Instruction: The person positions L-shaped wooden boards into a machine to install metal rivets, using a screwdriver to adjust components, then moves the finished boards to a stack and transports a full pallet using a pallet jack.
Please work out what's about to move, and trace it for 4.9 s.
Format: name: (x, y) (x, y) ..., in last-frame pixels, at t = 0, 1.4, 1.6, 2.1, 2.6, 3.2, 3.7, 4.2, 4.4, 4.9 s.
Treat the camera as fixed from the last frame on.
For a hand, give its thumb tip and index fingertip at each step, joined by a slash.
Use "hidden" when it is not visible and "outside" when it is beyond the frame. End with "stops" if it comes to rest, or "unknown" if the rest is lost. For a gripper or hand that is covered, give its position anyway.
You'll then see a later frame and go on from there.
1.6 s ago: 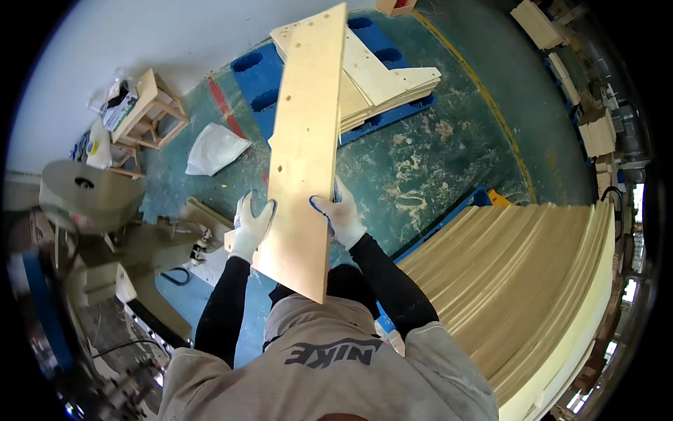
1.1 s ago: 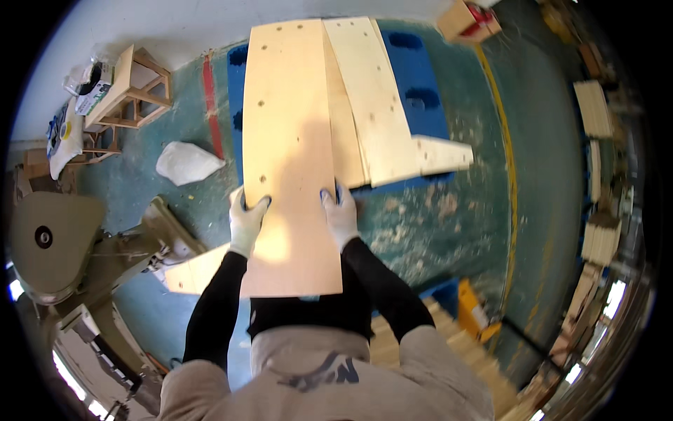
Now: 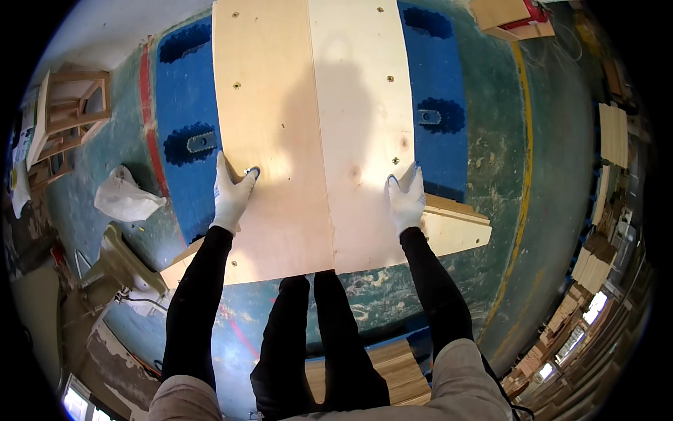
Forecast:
L-shaped plywood board: (279, 147) (283, 147) outside stops
left hand: (257, 171)/(226, 153) (230, 95)/(231, 94) (239, 131)/(227, 116) (223, 420)/(216, 408) outside outside outside outside outside outside
right hand: (392, 179)/(421, 169) (406, 97)/(408, 94) (407, 115)/(418, 104) (304, 313)/(304, 298) outside outside outside outside outside unknown

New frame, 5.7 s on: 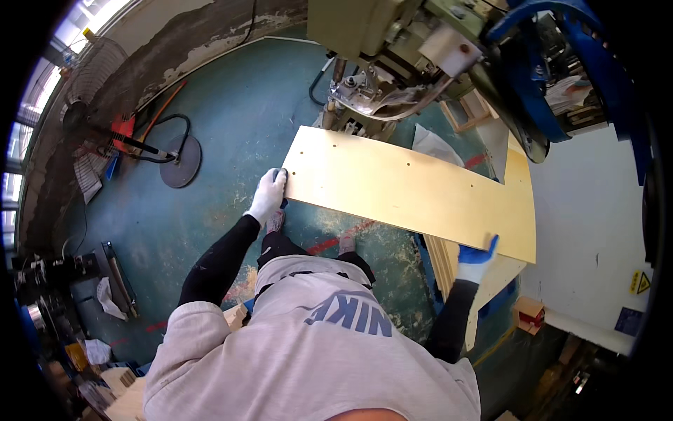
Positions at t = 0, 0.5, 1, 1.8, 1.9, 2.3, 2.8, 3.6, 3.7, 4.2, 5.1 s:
L-shaped plywood board: (426, 198) (369, 204) (379, 183) (380, 186) (380, 185) (382, 185) (397, 201) (382, 194) (381, 194) (392, 202) (383, 192)
left hand: (283, 171)/(285, 177) (242, 148)/(250, 144) (262, 112)/(269, 104) (270, 108)/(278, 91) (267, 108)/(275, 90) (267, 114)/(273, 98) (259, 104)/(260, 92) (318, 156)/(332, 163) (317, 157)/(331, 165) (317, 152)/(331, 157) (317, 153)/(333, 158)
right hand: (496, 236)/(488, 223) (429, 264)/(428, 247) (435, 258)/(434, 243) (433, 264)/(434, 248) (434, 264)/(434, 248) (437, 258)/(436, 240) (427, 263)/(430, 250) (405, 257)/(383, 251) (397, 259)/(375, 260) (577, 101)/(565, 91) unknown

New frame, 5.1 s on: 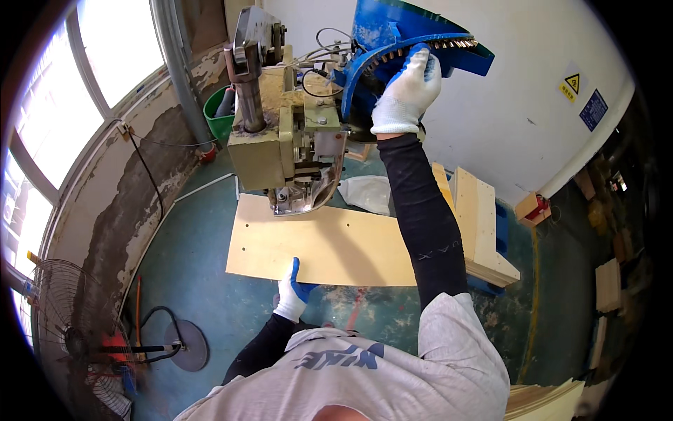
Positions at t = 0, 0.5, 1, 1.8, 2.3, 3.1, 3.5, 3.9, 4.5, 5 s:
L-shaped plywood board: (355, 247) (354, 247) (354, 248) (348, 251) (344, 252) (355, 251) (359, 256) (371, 249) (369, 250) (376, 240)
left hand: (294, 260)/(305, 255) (294, 261)/(305, 256) (294, 260)/(305, 256) (296, 262)/(306, 259) (225, 248)/(225, 236) (233, 241)/(232, 233) (240, 253)/(240, 243) (263, 228)/(265, 222) (262, 246)/(265, 254) (256, 235)/(264, 247)
right hand: (425, 48)/(407, 55) (404, 55)/(392, 70) (403, 89)/(400, 84) (399, 271)/(389, 262) (404, 278)/(396, 272) (413, 272)/(405, 262) (425, 277)/(418, 267) (439, 276)/(431, 266) (432, 277)/(423, 267) (435, 266)/(427, 257)

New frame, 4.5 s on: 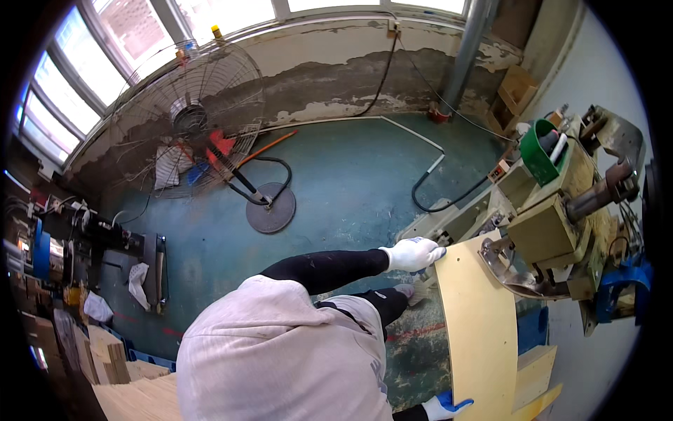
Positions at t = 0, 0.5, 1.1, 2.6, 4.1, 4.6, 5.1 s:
L-shaped plywood board: (484, 342) (495, 342) (498, 346) (451, 271) (442, 240) (447, 237) (447, 241)
left hand: (442, 252)/(432, 256) (450, 242)/(440, 252) (461, 238)/(451, 251) (408, 155)/(411, 163) (382, 140)/(393, 150) (398, 149)/(406, 154) (415, 186)/(422, 191)
right hand: (473, 400)/(478, 387) (484, 397)/(488, 385) (485, 394)/(489, 383) (439, 335)/(446, 326) (443, 325)/(451, 313) (444, 322)/(451, 313) (442, 382)/(447, 371)

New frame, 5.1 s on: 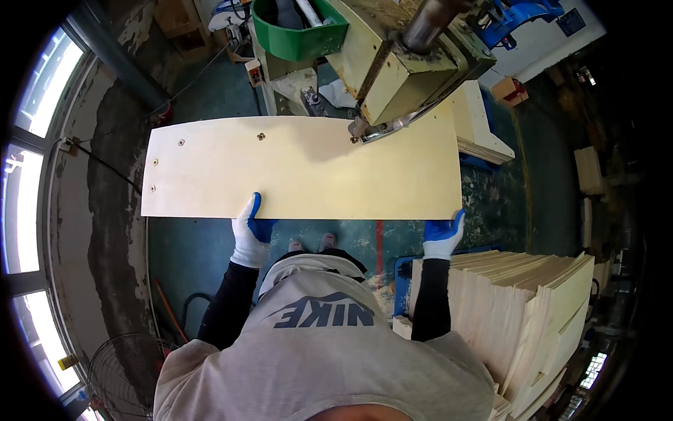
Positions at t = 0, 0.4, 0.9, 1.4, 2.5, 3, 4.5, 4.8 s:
L-shaped plywood board: (326, 171) (315, 193) (269, 217) (254, 209) (239, 207) (202, 245) (198, 225) (202, 236)
left hand: (255, 194)/(261, 185) (225, 205)/(230, 194) (171, 232)/(178, 218) (174, 227)/(178, 215) (176, 206)/(178, 196) (142, 237)/(148, 227) (142, 206)/(146, 201) (146, 226)/(150, 219)
right hand: (462, 206)/(450, 195) (447, 195)/(442, 193) (393, 206)/(392, 201) (370, 194)/(371, 185) (327, 215)/(323, 204) (327, 185)/(321, 177) (325, 176)/(316, 179) (328, 175)/(319, 171)

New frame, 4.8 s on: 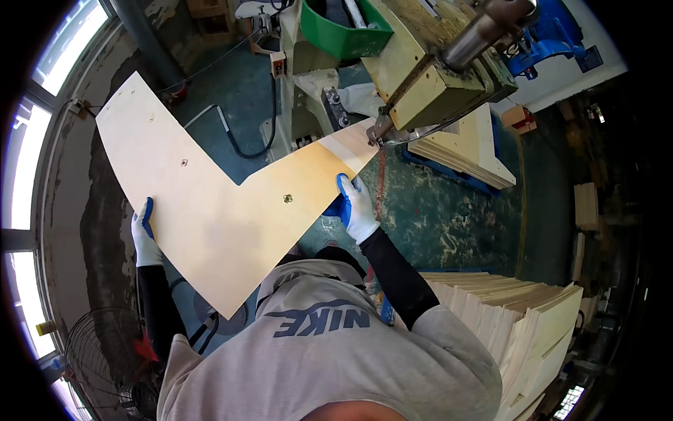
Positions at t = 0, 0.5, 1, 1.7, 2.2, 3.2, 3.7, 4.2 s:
L-shaped plywood board: (205, 216) (305, 261) (459, 228) (515, 135) (508, 130) (488, 129) stops
left hand: (148, 198)/(152, 191) (243, 250)/(255, 249) (410, 197)/(409, 197) (505, 130)/(500, 129) (497, 156)/(491, 150) (480, 144)/(476, 133) (485, 154)/(480, 147) (508, 169)/(502, 166)
right hand: (341, 173)/(333, 168) (405, 208)/(397, 206) (505, 249)/(512, 250) (513, 155)/(515, 158) (508, 154)/(509, 152) (488, 147)/(492, 150) (497, 149)/(497, 151) (491, 147)/(487, 147)

